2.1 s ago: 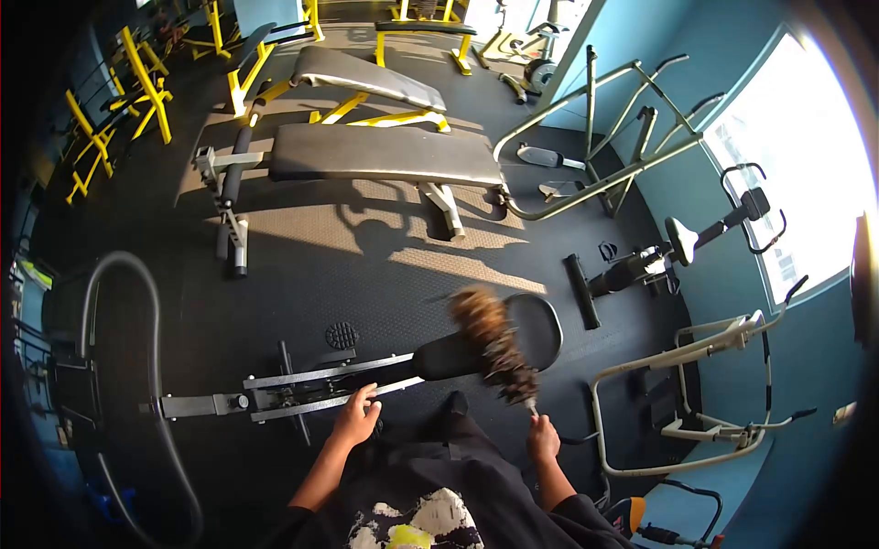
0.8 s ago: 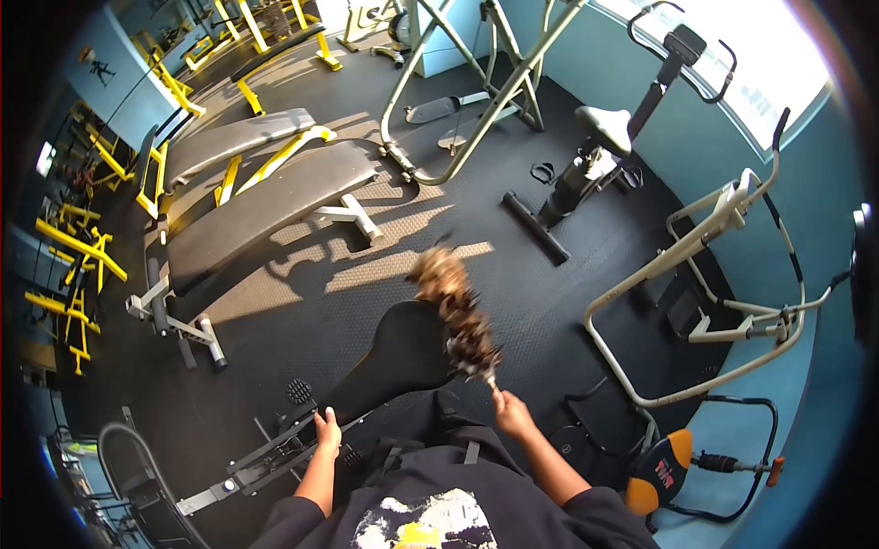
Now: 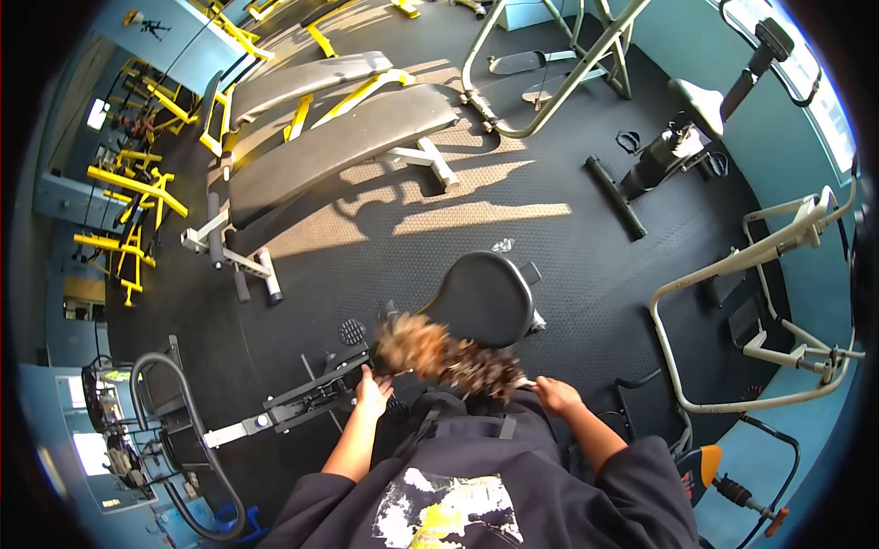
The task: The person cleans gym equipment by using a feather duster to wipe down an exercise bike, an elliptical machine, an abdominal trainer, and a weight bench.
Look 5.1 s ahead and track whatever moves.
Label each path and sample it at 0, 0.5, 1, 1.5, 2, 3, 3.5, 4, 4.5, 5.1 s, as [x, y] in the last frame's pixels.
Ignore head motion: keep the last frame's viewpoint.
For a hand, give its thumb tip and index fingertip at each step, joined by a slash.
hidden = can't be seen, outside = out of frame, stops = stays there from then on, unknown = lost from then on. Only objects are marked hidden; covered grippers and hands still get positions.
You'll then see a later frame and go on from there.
brown feather duster: [453, 361] [476, 271] [529, 271] [390, 370] [317, 383] [172, 379] [157, 428] [136, 364] [182, 368] [235, 421]
left hand: [364, 364]/[380, 364] [338, 397]/[349, 405] [358, 383]/[363, 379] [332, 398]/[351, 390] [309, 435]/[314, 433] [180, 472]/[169, 470] [203, 430]/[194, 429] [194, 432]/[187, 430] [194, 431]/[187, 428] [198, 442]/[193, 441]
right hand: [534, 388]/[541, 387] [515, 354]/[521, 362] [534, 370]/[537, 380] [471, 401]/[480, 401] [384, 409]/[400, 408] [218, 389]/[208, 385] [186, 395]/[173, 393] [184, 379]/[171, 372] [219, 381]/[216, 375] [276, 414]/[267, 411]

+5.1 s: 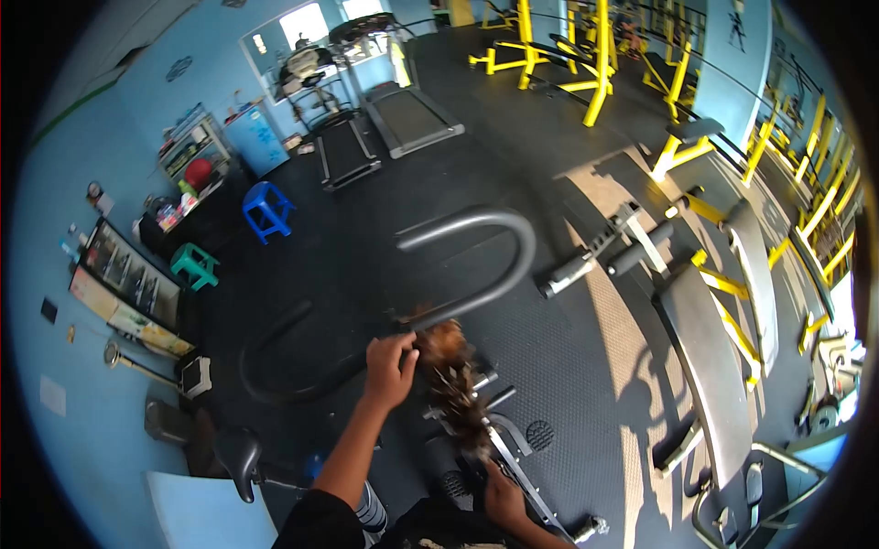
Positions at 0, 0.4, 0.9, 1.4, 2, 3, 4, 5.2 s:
brown feather duster: [455, 391] [428, 416] [340, 394] [273, 400] [244, 373] [328, 438] outside hidden
left hand: [413, 353]/[411, 341] [260, 398]/[243, 389] [253, 384]/[245, 362] [257, 387]/[241, 370] [227, 392]/[228, 373] [268, 398]/[249, 374] [462, 506]/[469, 497] unknown
right hand: [493, 484]/[490, 464] [494, 502]/[492, 485] [404, 478]/[397, 460] [341, 495]/[339, 474] [339, 482]/[335, 459] [401, 506]/[400, 490] outside unknown

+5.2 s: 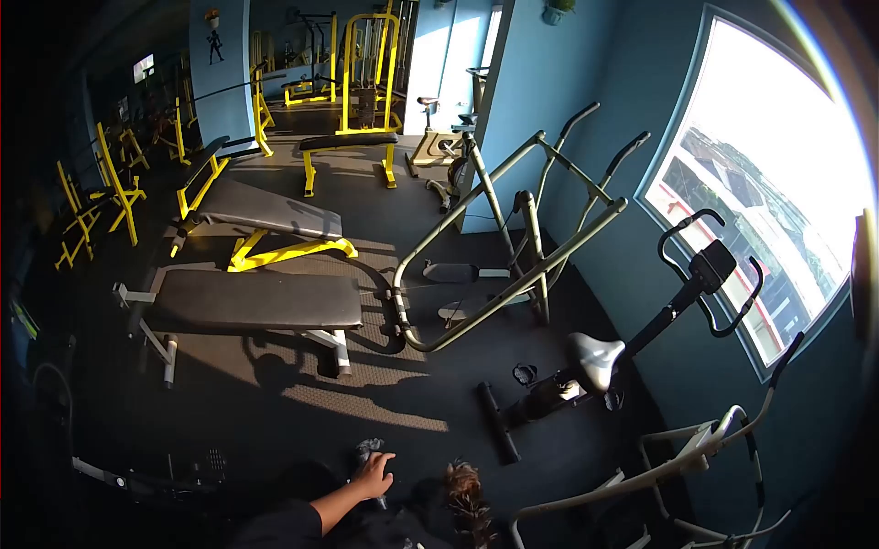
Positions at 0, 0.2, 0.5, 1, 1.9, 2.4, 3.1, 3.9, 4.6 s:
brown feather duster: hidden hidden [461, 374] [380, 303] [342, 325] [325, 298] [273, 320] [186, 285] [181, 311]

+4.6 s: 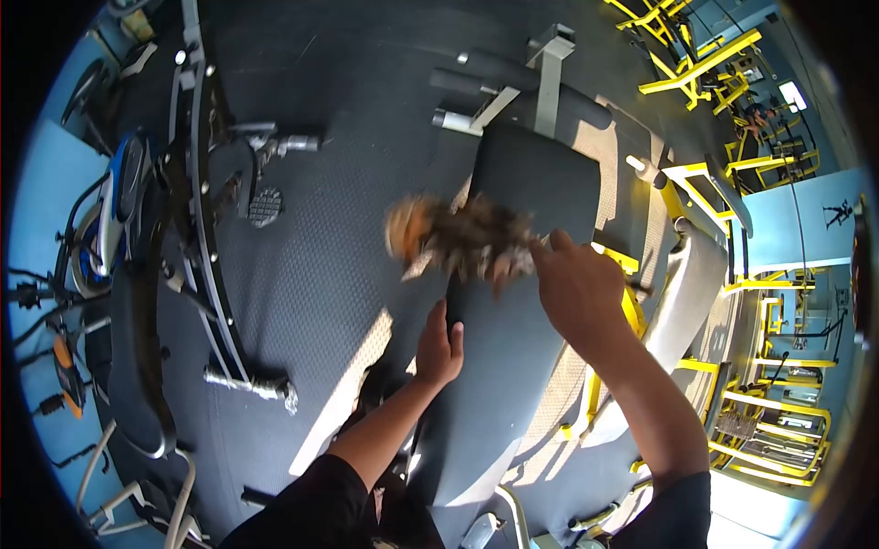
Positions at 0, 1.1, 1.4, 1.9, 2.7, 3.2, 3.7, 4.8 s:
brown feather duster: [467, 239] [528, 502] [565, 415] [631, 221] [579, 119] [542, 101] [618, 91] [521, 62]
left hand: [451, 327]/[437, 304] [450, 473]/[450, 451] [474, 399]/[478, 367] [475, 331]/[467, 287] [455, 224]/[451, 204] [484, 63]/[483, 49] [505, 65]/[506, 57] [485, 52]/[477, 61]
right hand: [550, 277]/[533, 263] [533, 535]/[533, 524] [571, 457]/[569, 449] [637, 299]/[634, 285] [538, 179]/[531, 181] [541, 170]/[538, 176] [653, 131]/[646, 137] [575, 65]/[573, 74]

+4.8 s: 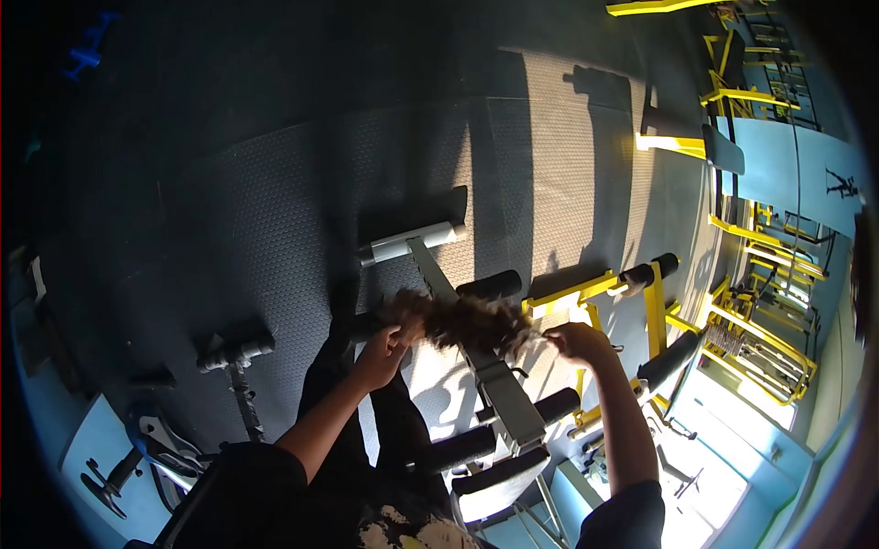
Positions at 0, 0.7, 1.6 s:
brown feather duster: [464, 324] [441, 247] [411, 314]
left hand: [409, 345]/[399, 328] [393, 318]/[382, 301] [338, 299]/[345, 299]
right hand: [550, 342]/[546, 340] [480, 280]/[483, 270] [371, 390]/[385, 358]

